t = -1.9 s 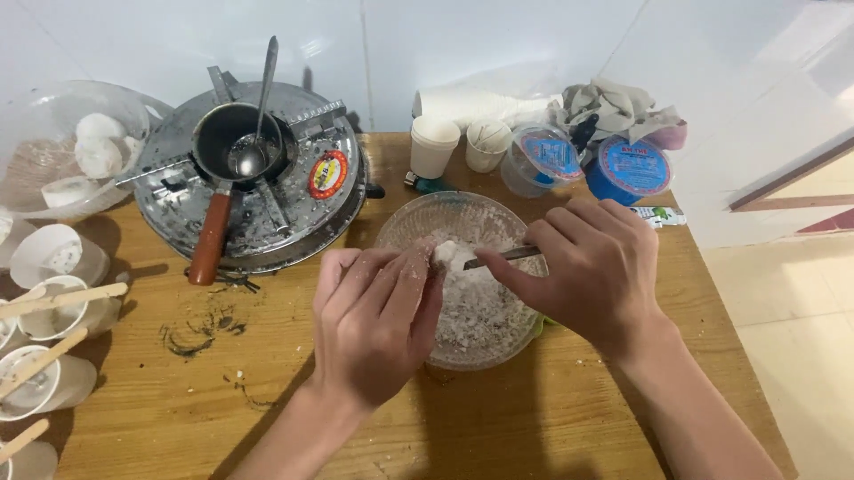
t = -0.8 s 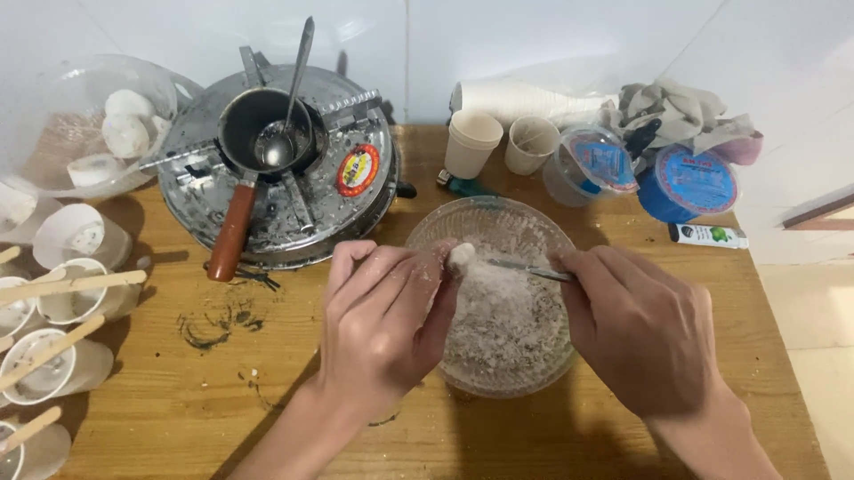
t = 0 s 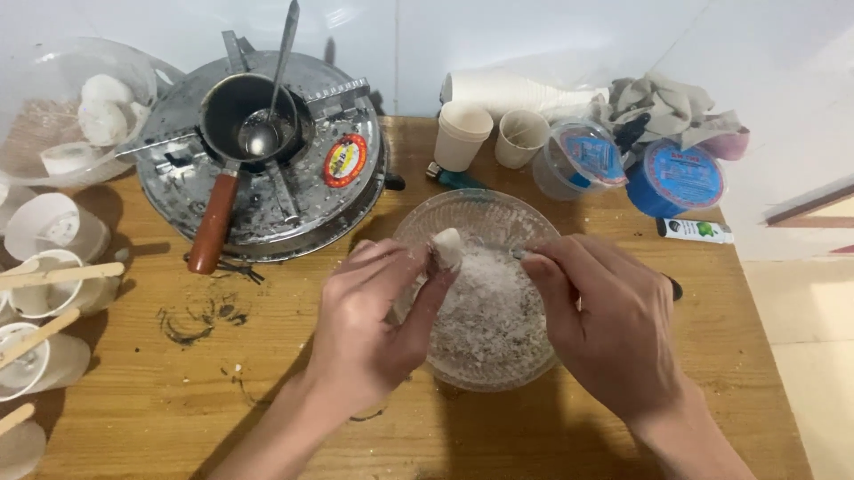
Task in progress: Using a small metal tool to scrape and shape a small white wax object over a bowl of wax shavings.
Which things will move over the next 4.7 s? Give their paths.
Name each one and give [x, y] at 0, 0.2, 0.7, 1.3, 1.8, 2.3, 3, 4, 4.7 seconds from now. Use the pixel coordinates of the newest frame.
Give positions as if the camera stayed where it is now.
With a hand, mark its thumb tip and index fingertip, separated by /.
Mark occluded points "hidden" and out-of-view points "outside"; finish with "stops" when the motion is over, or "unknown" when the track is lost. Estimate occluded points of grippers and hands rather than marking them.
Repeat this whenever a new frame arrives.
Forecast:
small white wax piece: [447, 248] [471, 264] [484, 282] [472, 282] [464, 266] [495, 271] [486, 269] [488, 267] [482, 258]
small metal scraping blade: [523, 256] [507, 265] [504, 303] [486, 291] [460, 263] [499, 287] [469, 274] [477, 295] [468, 273]
left hand: [449, 270]/[436, 283] [468, 287]/[461, 291] [482, 306]/[470, 314] [474, 304]/[441, 334] [470, 282]/[460, 287] [487, 297]/[480, 306] [490, 282]/[464, 318] [475, 264]/[469, 252] [467, 261]/[455, 266]
right hand: [534, 257]/[533, 266] [527, 279]/[517, 255] [505, 313]/[495, 241] [492, 302]/[470, 247] [479, 277]/[468, 242] [504, 298]/[487, 220] [494, 289]/[482, 241] [499, 304]/[469, 253] [492, 291]/[486, 255]

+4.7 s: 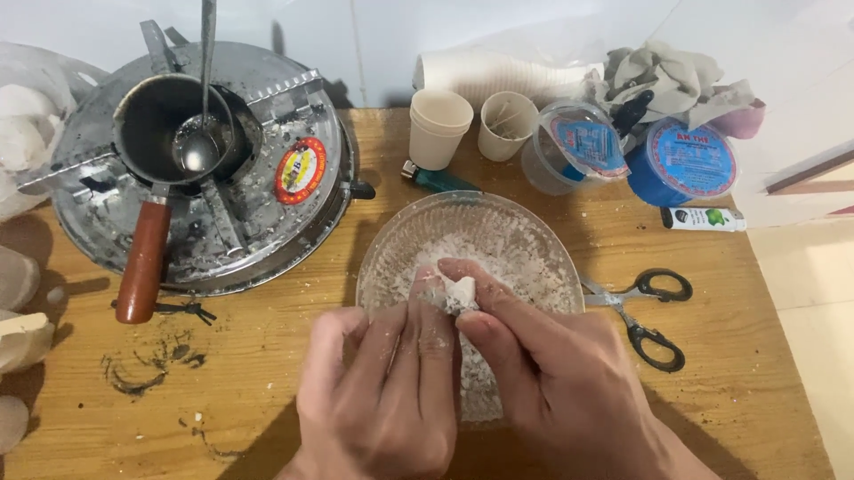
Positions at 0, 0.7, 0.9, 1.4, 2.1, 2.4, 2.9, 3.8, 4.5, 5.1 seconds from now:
small white wax piece: [460, 293] [459, 293] [458, 299] [459, 302] [455, 289] [476, 320] [490, 342] [464, 312] [467, 309] [476, 325]
small metal scraping blade: [447, 303] [452, 324] [453, 317] [446, 315] [437, 296] [484, 343] [507, 356] [445, 318] [500, 319] [475, 340]
left hand: [440, 301]/[429, 302] [449, 322]/[445, 291] [447, 317]/[433, 279] [443, 311]/[432, 294] [450, 316]/[436, 313] [479, 356]/[469, 331] [477, 392]/[446, 340] [463, 332]/[423, 382] [468, 337]/[449, 335] [474, 349]/[462, 346]
right hand: [476, 326]/[467, 277] [480, 342]/[463, 250] [481, 338]/[454, 261] [480, 334]/[463, 280] [475, 321]/[456, 264] [501, 355]/[472, 264] [519, 362]/[472, 295] [482, 330]/[460, 280] [512, 334]/[468, 261] [499, 344]/[460, 295]

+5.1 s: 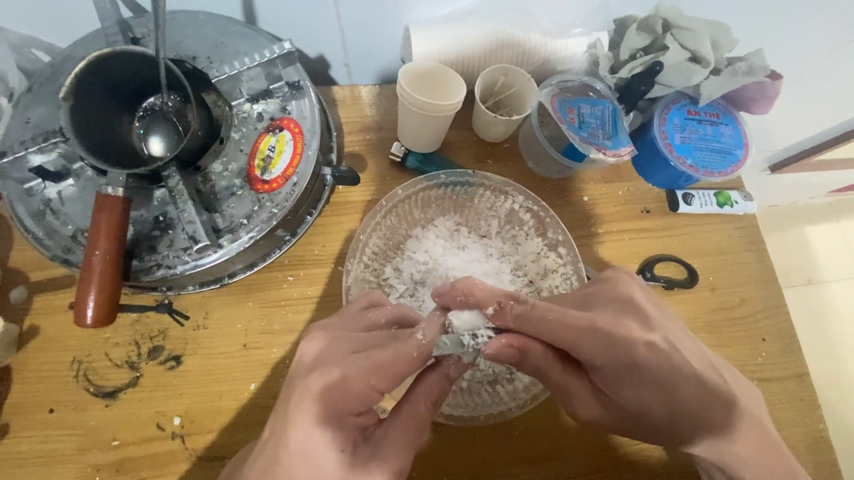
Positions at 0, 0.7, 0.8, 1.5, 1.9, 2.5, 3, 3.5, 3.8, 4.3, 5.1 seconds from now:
small white wax piece: [467, 327] [446, 295] [448, 291] [469, 317] [468, 326] [447, 312] [461, 304] [479, 331] [481, 338] [468, 332] [474, 333]
small metal scraping blade: [467, 343] [432, 300] [429, 289] [481, 331] [474, 342] [436, 318] [481, 314] [487, 352] [495, 351] [464, 324] [491, 352]
left hand: [465, 354]/[452, 351] [441, 317]/[426, 311] [444, 308]/[419, 291] [478, 353]/[462, 338] [470, 357]/[467, 344] [457, 327]/[435, 345] [470, 345]/[458, 323] [478, 368]/[463, 338] [477, 379]/[467, 341] [462, 358]/[453, 370] [477, 365]/[453, 360]
right hand: [493, 347]/[450, 292] [465, 314]/[448, 293] [468, 311]/[434, 268] [505, 341]/[450, 267] [500, 348]/[443, 287] [470, 336]/[438, 291] [482, 343]/[455, 241] [504, 354]/[460, 273] [513, 358]/[465, 288] [496, 339]/[447, 289] [514, 360]/[461, 281]

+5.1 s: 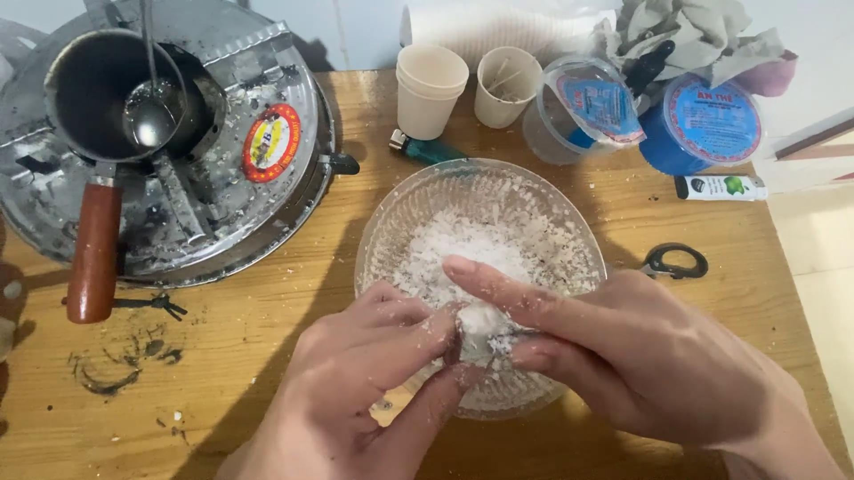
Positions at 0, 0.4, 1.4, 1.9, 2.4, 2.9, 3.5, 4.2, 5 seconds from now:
small white wax piece: [478, 328] [472, 327] [476, 301] [476, 344] [455, 356] [491, 338] [491, 360] [487, 347] [478, 333]
small metal scraping blade: [495, 347] [474, 339] [500, 309] [501, 276] [510, 291] [543, 339] [503, 385] [498, 344] [479, 353]
clear plastic bowl of wax shavings: [480, 287] [480, 287] [480, 287] [472, 291] [463, 327] [461, 324] [459, 321] [443, 321] [435, 322]
left hand: [481, 361]/[456, 356] [477, 359]/[461, 368] [486, 346]/[470, 319] [457, 375]/[438, 371] [448, 383]/[412, 384] [471, 384]/[446, 330] [495, 392]/[471, 379] [481, 363]/[485, 348] [492, 345]/[472, 352]
right hand: [519, 355]/[463, 274] [505, 347]/[450, 282] [523, 333]/[497, 267] [526, 267]/[575, 290] [510, 304]/[539, 277] [529, 365]/[474, 268] [525, 375]/[461, 282] [530, 344]/[454, 261] [510, 342]/[445, 273]

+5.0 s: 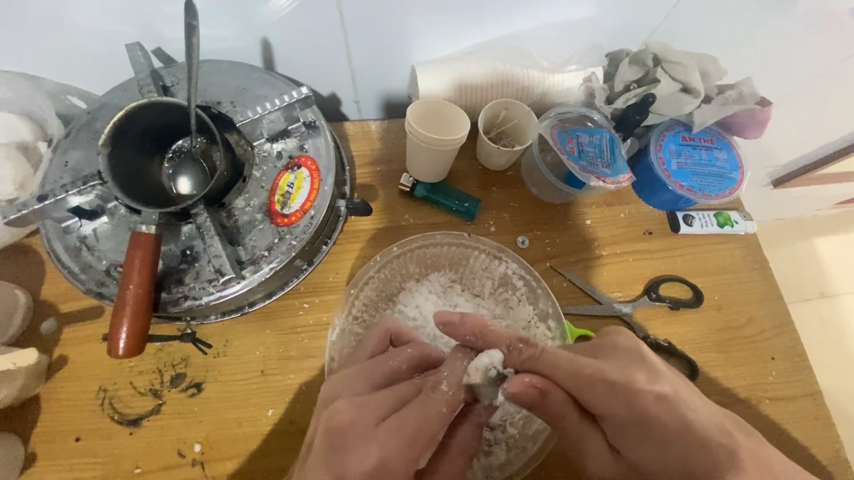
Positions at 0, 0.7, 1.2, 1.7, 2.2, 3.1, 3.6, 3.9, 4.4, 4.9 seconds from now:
small white wax piece: [486, 369] [487, 370] [497, 396] [501, 434] [503, 431] [496, 398] [472, 341] [483, 346] [487, 361] [485, 357]
small metal scraping blade: [487, 388] [513, 401] [525, 393] [531, 433] [520, 437] [509, 397] [516, 335] [501, 362] [477, 368] [483, 349]
left hand: [498, 381]/[480, 387] [476, 392]/[473, 380] [494, 419]/[474, 412] [506, 460]/[502, 468] [505, 460]/[493, 460] [503, 403]/[477, 410] [468, 355]/[456, 326] [480, 369]/[473, 332] [479, 365]/[462, 368] [479, 358]/[465, 343]
right hand: [516, 378]/[454, 311] [523, 420]/[470, 305] [534, 403]/[472, 326] [546, 446]/[447, 361] [537, 431]/[449, 358] [522, 405]/[460, 323] [525, 346]/[488, 243] [514, 376]/[463, 286] [512, 374]/[450, 315] [522, 361]/[448, 318]

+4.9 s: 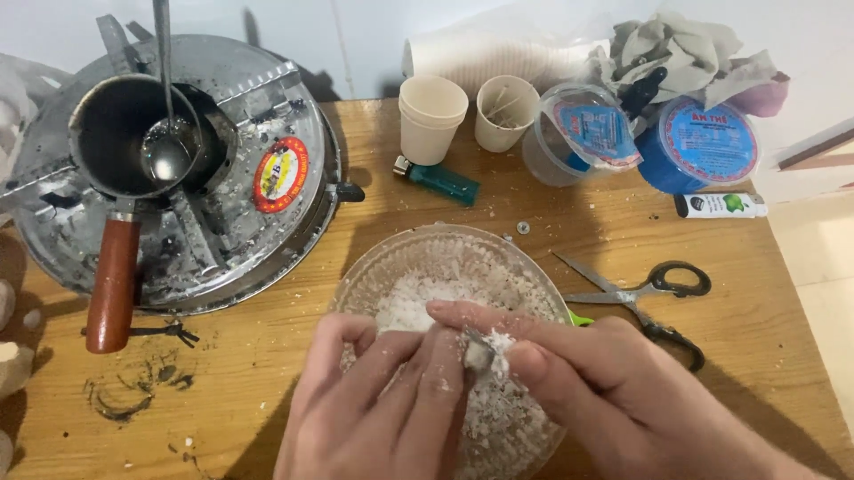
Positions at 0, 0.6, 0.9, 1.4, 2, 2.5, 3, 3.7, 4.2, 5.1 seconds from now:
small white wax piece: [480, 353] [504, 433] [498, 431] [489, 402] [483, 392] [473, 364] [478, 382] [472, 361] [467, 349] [371, 303]
small metal scraping blade: [479, 344] [534, 428] [517, 429] [529, 400] [501, 397] [481, 359] [515, 406] [481, 357] [513, 349] [470, 322]
left hand: [474, 355]/[459, 338] [508, 475]/outside [499, 462]/[497, 447] [497, 439]/[520, 413] [489, 430]/[510, 394] [487, 376]/[467, 378] [486, 425]/[507, 389] [478, 380]/[462, 389] [474, 381]/[477, 367] [340, 307]/[349, 293]
right hand: [520, 357]/[442, 310] [542, 437]/[424, 364] [534, 421]/[416, 370] [577, 408]/[519, 353] [513, 400]/[449, 357] [506, 362]/[437, 322] [537, 414]/[452, 324] [498, 370]/[435, 315] [509, 379]/[454, 298] [431, 330]/[543, 329]

